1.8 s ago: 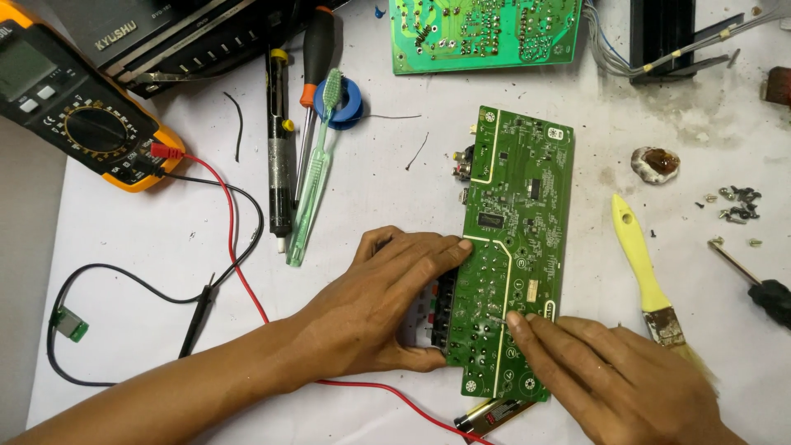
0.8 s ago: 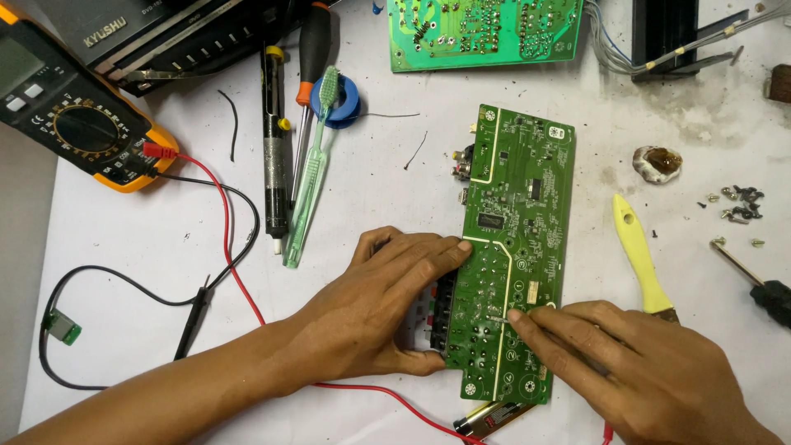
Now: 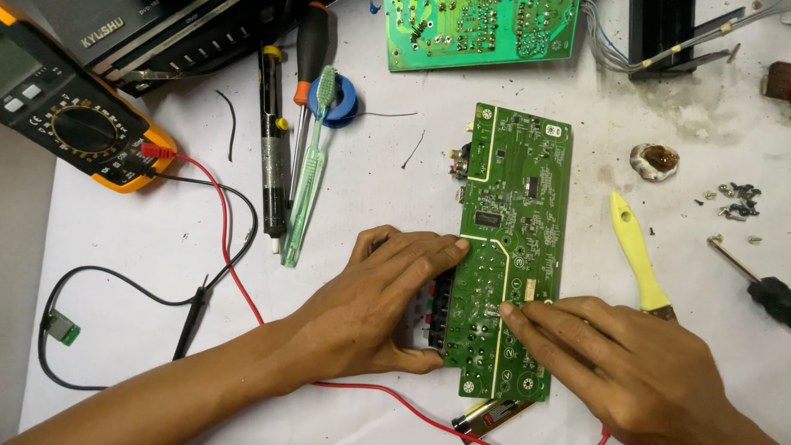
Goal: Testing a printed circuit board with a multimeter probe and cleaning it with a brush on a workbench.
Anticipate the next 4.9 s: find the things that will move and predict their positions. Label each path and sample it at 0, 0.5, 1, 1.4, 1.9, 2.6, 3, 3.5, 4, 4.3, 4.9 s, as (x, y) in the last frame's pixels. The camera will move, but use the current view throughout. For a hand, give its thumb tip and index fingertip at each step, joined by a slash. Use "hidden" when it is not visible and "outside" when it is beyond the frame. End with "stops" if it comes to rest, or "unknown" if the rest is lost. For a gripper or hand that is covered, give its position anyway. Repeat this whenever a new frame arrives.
small red-handled screwdriver: (550, 331) (550, 332) (555, 344) (548, 351) (546, 357) (547, 357) (546, 352) (547, 349) (560, 335) (561, 316) (554, 302)
left hand: (450, 365)/(464, 250) (448, 366)/(463, 251) (447, 367)/(463, 250) (456, 372)/(460, 253) (461, 371)/(458, 253) (460, 372)/(457, 252) (461, 371)/(458, 253) (459, 369)/(458, 253) (443, 362)/(465, 251) (432, 362)/(467, 255) (428, 362)/(466, 257)
right hand: (566, 345)/(510, 304) (567, 339)/(512, 303) (550, 415)/(519, 318) outside/(513, 320) (524, 394)/(509, 322) outside/(513, 323) (508, 437)/(513, 319) outside/(514, 313) (565, 377)/(520, 308) (558, 329)/(511, 304) (541, 321)/(502, 302)

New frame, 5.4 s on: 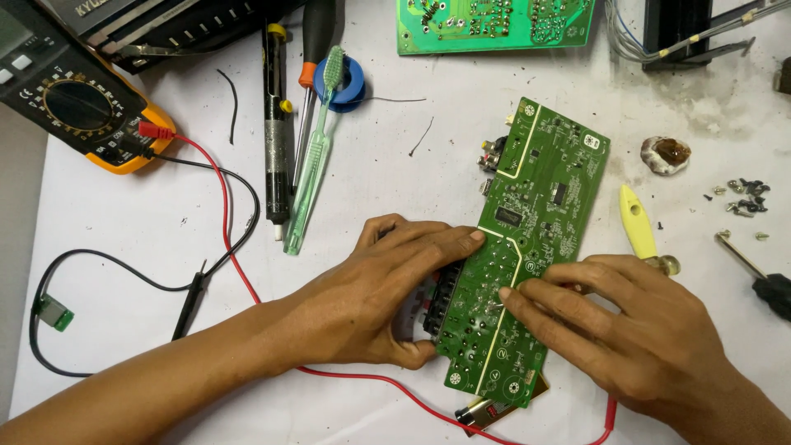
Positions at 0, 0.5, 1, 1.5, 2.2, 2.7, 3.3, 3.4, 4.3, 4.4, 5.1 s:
long green circuit board: (519, 251) (519, 252) (518, 253) (521, 253) (519, 228) (516, 231) (513, 230) stops
yellow-handled paintbrush: (646, 252) (646, 252) (646, 252) (646, 252) (646, 252) (646, 252) (730, 321) (702, 355) (666, 339) (631, 359) (654, 284)
small red-handled screwdriver: (569, 293) (568, 294) (568, 296) (583, 317) (580, 320) (763, 254) hidden hidden hidden hidden hidden
left hand: (435, 353)/(478, 247) (437, 351)/(477, 245) (437, 351)/(477, 246) (449, 355)/(478, 246) (452, 337)/(472, 226) (446, 339)/(471, 225) (449, 340)/(465, 227) stops
right hand: (553, 310)/(510, 292) (552, 313)/(508, 295) (552, 319)/(507, 297) (608, 326)/(543, 290) (605, 322)/(546, 282) (716, 248)/(723, 239) (735, 328)/(737, 308) (704, 342)/(704, 350) (632, 338)/(623, 286) (620, 354)/(601, 310) (621, 296)/(615, 259)

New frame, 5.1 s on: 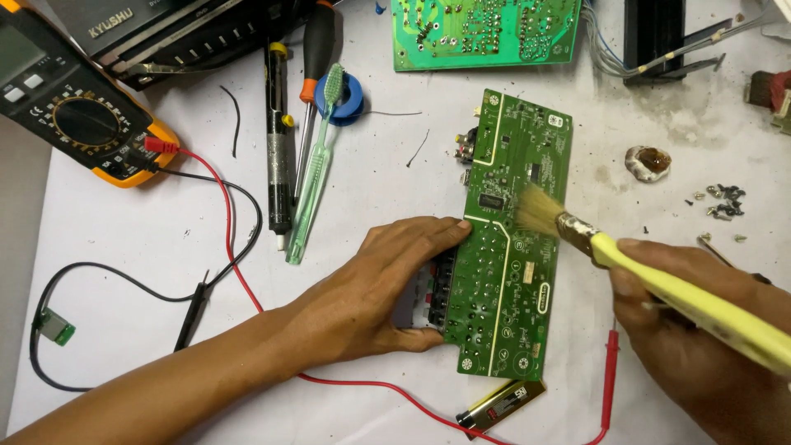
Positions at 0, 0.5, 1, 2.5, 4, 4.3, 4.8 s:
long green circuit board: (507, 235) (507, 237) (512, 231) (520, 227) stops
yellow-handled paintbrush: (643, 274) (607, 334) (667, 289) (660, 284) (645, 288) stops
small red-handled screwdriver: hidden hidden hidden (685, 272) (576, 408) (592, 367) (577, 339)
left hand: (449, 343)/(463, 232) (448, 343)/(462, 231) (451, 341)/(464, 228) (459, 345)/(468, 230) (487, 395)/(509, 376) (452, 318)/(448, 294) (412, 255)/(427, 205)
right hand: (613, 294)/(607, 259) (588, 343)/(583, 302) (655, 296)/(644, 276) (652, 266)/(662, 274) (540, 404)/(521, 374) (584, 384)/(548, 346) (583, 352)/(551, 314)

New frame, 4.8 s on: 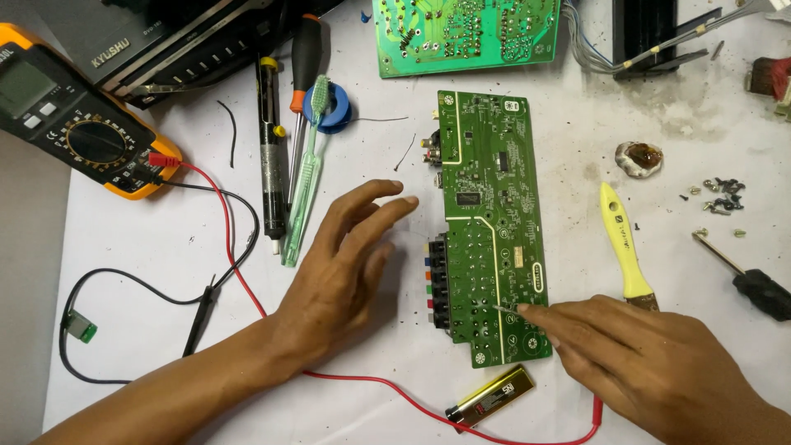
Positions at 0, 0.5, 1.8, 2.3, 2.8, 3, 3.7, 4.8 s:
small red-handled screwdriver: (556, 333) (560, 324) (545, 333) (543, 331) (548, 330) (550, 338) (530, 315) (522, 317)
left hand: (392, 253)/(402, 206) (448, 348)/(444, 230) (449, 339)/(441, 231) (449, 338)/(441, 230) (449, 337)/(441, 228) (440, 335)/(444, 225) (424, 319)/(447, 210) (424, 318)/(441, 215)
right hand: (563, 345)/(531, 308) (562, 339)/(516, 304) outside/(512, 310) (521, 430)/(509, 310) (565, 342)/(511, 309) (526, 437)/(506, 313) (546, 318)/(495, 294) (536, 323)/(490, 293)

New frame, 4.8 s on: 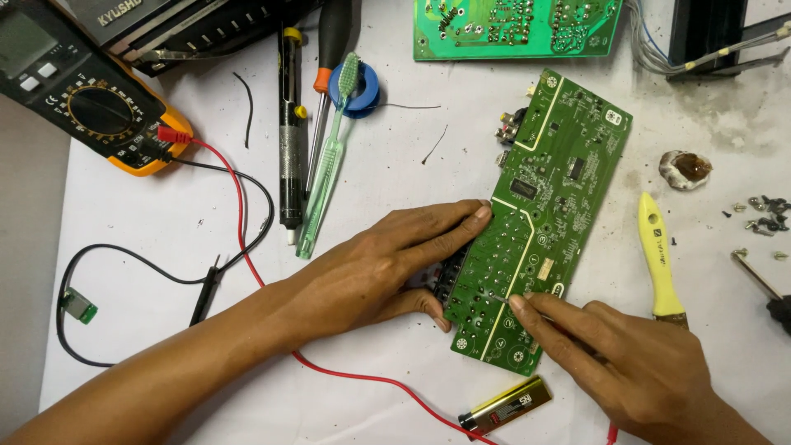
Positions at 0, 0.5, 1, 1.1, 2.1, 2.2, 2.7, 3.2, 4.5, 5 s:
left hand: (453, 323)/(483, 216) (453, 325)/(484, 217) (451, 345)/(486, 215) (452, 341)/(487, 216) (453, 336)/(485, 216) (453, 336)/(484, 216) (457, 335)/(484, 215) stops
right hand: (572, 337)/(524, 301) (573, 339)/(522, 300) (560, 323)/(525, 306) (571, 328)/(522, 303) (558, 335)/(524, 305) (559, 335)/(521, 307) outside/(519, 300) (566, 358)/(522, 298) (539, 384)/(525, 298) (584, 355)/(524, 294)

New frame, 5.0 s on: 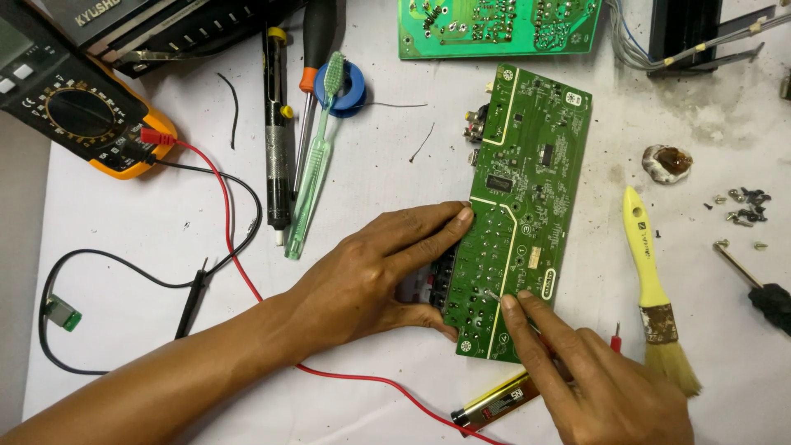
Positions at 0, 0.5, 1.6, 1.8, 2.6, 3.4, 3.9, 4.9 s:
long green circuit board: (514, 214) (515, 213) (520, 227) (516, 226) (519, 230) (492, 216) stops
small red-handled screwdriver: (541, 339) (555, 322) (544, 318) (544, 315) (551, 310) (571, 335) (561, 350) (549, 344)
left hand: (452, 333)/(467, 217) (449, 327)/(468, 216) (428, 314)/(472, 220) (422, 313)/(470, 220) (433, 329)/(470, 223) (475, 343)/(451, 231) stops
right hand: (571, 349)/(511, 291) (548, 325)/(522, 288) (558, 341)/(504, 301) (561, 335)/(501, 301) (570, 322)/(506, 298) (580, 355)/(528, 308) (571, 364)/(519, 312) (542, 373)/(518, 305)

